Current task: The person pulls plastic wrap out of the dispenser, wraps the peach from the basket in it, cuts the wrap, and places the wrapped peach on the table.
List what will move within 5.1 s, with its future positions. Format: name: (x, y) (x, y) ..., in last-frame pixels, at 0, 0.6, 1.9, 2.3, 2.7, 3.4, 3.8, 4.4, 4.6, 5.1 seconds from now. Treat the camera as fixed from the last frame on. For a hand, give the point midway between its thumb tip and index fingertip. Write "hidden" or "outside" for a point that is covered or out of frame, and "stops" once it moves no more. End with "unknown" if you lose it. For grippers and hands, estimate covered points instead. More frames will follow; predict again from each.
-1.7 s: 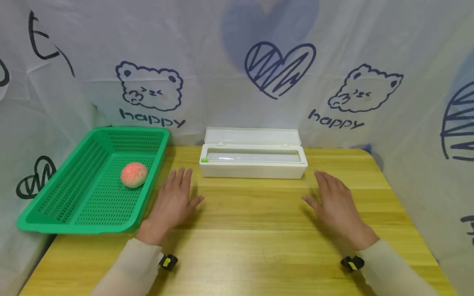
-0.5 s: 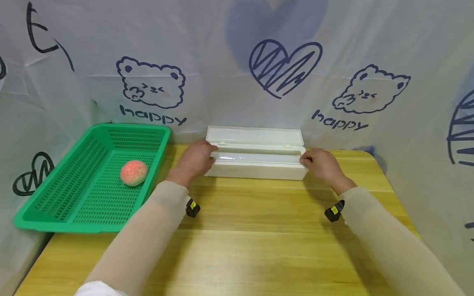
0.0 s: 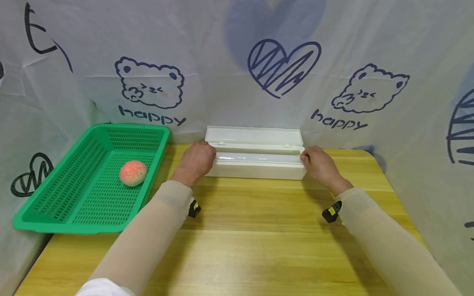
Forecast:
clear plastic wrap sheet: (257, 156) (257, 156) (257, 155) (256, 155) (255, 155) (256, 149) (256, 146) stops
left hand: (212, 156) (212, 151) (211, 144) (211, 143) (211, 143) (207, 136) (207, 133) (205, 132) stops
right hand: (298, 157) (299, 151) (297, 151) (297, 155) (293, 155) (300, 140) (302, 137) (306, 135) (307, 134) (311, 132)

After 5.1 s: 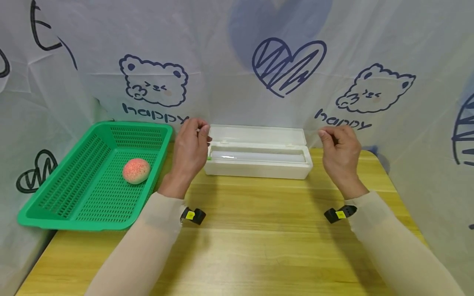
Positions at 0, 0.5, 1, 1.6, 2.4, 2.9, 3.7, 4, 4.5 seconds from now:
clear plastic wrap sheet: (261, 143) (263, 143) (264, 141) (267, 141) (275, 164) (271, 200) (262, 234) (259, 234) (257, 235)
left hand: (208, 128) (206, 127) (204, 127) (199, 131) (182, 172) unknown
right hand: (315, 132) (323, 129) (332, 127) (350, 128) (377, 168) (373, 230) unknown

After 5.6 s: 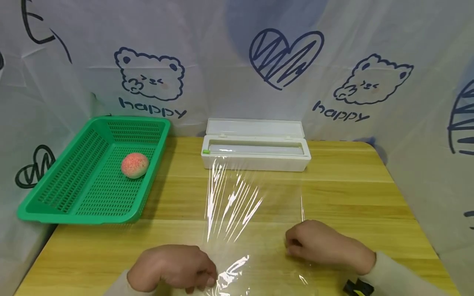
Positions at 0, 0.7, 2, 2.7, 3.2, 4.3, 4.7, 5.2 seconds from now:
left hand: (210, 279) (206, 249) (206, 248) (207, 248) (208, 247) (211, 233) (202, 201) (149, 153)
right hand: (287, 249) (287, 256) (283, 245) (282, 244) (282, 244) (275, 235) (260, 216) (257, 199)

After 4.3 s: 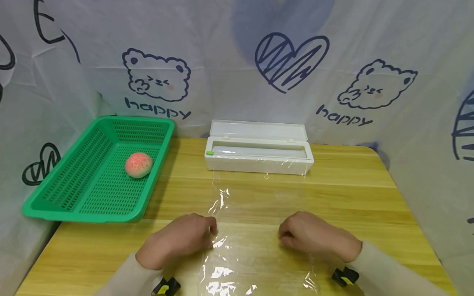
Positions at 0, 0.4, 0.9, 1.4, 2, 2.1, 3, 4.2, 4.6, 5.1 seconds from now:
pink and yellow peach: (139, 164) (139, 164) (139, 164) (140, 164) (139, 164) (139, 162) (182, 150) (255, 230) (259, 255) (260, 256)
left hand: (213, 234) (205, 201) (153, 153) (148, 156) (146, 157) (145, 154) (185, 148) (246, 220) (229, 236) (220, 288)
right hand: (277, 238) (263, 218) (260, 201) (264, 196) (268, 196) (269, 196) (269, 187) (251, 227) (255, 251) (255, 252)

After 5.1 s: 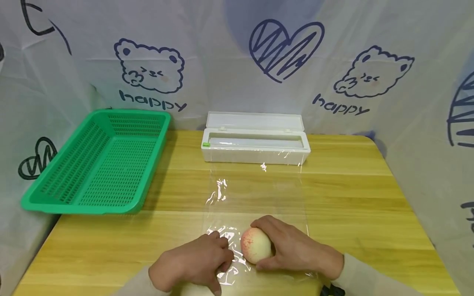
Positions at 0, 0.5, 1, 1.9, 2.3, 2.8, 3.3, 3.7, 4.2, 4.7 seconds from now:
pink and yellow peach: (256, 245) (256, 245) (254, 247) (252, 246) (252, 244) (253, 243) (251, 241) (253, 239) (251, 235) (251, 234)
clear plastic wrap sheet: (256, 211) (255, 210) (255, 210) (255, 205) (255, 203) (255, 202) (255, 202) (256, 200) (255, 197) (255, 194)
left hand: (218, 276) (220, 265) (217, 275) (225, 244) (223, 243) (220, 247) (239, 241) (250, 232) (247, 229) (247, 225)
right hand: (251, 241) (251, 240) (250, 244) (249, 251) (250, 238) (249, 232) (248, 229) (249, 226) (251, 231) (255, 215)

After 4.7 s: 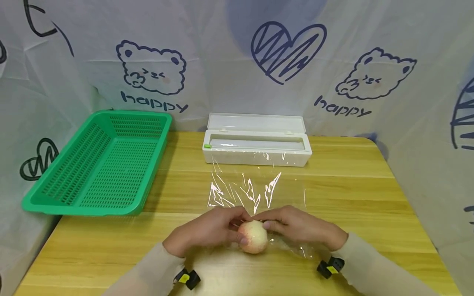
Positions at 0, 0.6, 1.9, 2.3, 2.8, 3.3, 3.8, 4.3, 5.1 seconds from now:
pink and yellow peach: (253, 236) (252, 233) (253, 223) (255, 220) (254, 217) (254, 209) (253, 205) (252, 202) (256, 195)
clear plastic wrap sheet: (257, 197) (257, 195) (256, 190) (257, 187) (257, 185) (258, 183) (257, 179) (257, 175) (257, 169)
right hand: (256, 217) (253, 238) (252, 217) (252, 213) (256, 203) (258, 213) (254, 207) (253, 199) (254, 189)

